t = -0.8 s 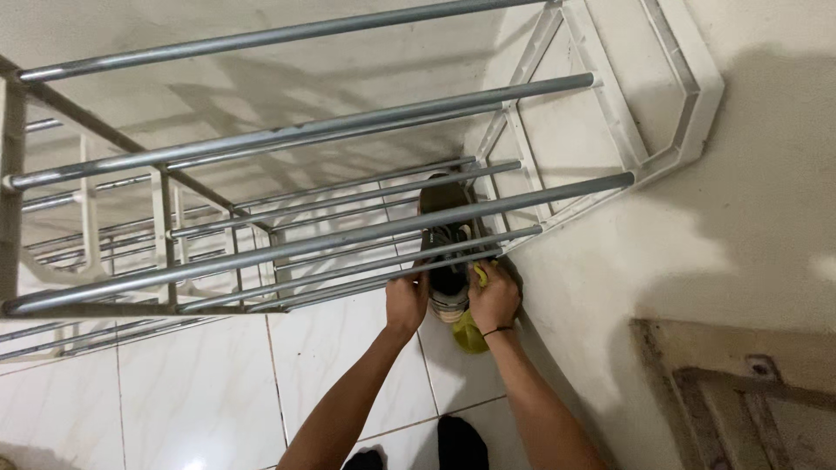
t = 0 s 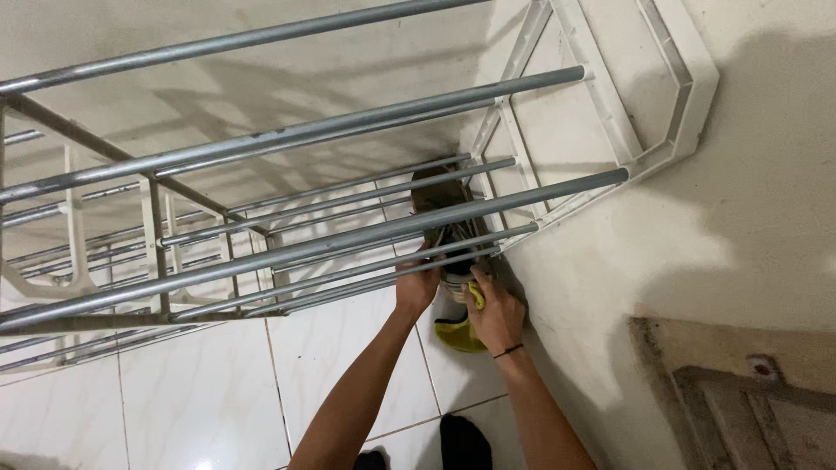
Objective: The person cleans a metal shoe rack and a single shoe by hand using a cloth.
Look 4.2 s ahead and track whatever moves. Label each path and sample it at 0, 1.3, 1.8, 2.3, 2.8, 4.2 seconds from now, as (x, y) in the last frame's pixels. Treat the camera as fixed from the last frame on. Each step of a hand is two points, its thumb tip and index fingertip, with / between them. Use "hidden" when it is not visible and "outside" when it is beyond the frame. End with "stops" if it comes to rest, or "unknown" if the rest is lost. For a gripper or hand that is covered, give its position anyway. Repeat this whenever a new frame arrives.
dark olive sneaker: (445, 232) (445, 231) (445, 231) (445, 231) (447, 230) (445, 277)
yellow cleaning cloth: (460, 329) (466, 316) (460, 307) (471, 344) (459, 340) (378, 411)
left hand: (443, 254)/(431, 242) (260, 324)/(251, 319) (263, 323)/(253, 322) (300, 332)/(274, 335) (451, 277)/(445, 258) (381, 433)/(384, 402)
right hand: (467, 290)/(475, 266) (473, 270)/(490, 266) (473, 262)/(487, 251) (482, 313)/(505, 297) (468, 304)/(466, 302) (355, 390)/(362, 349)

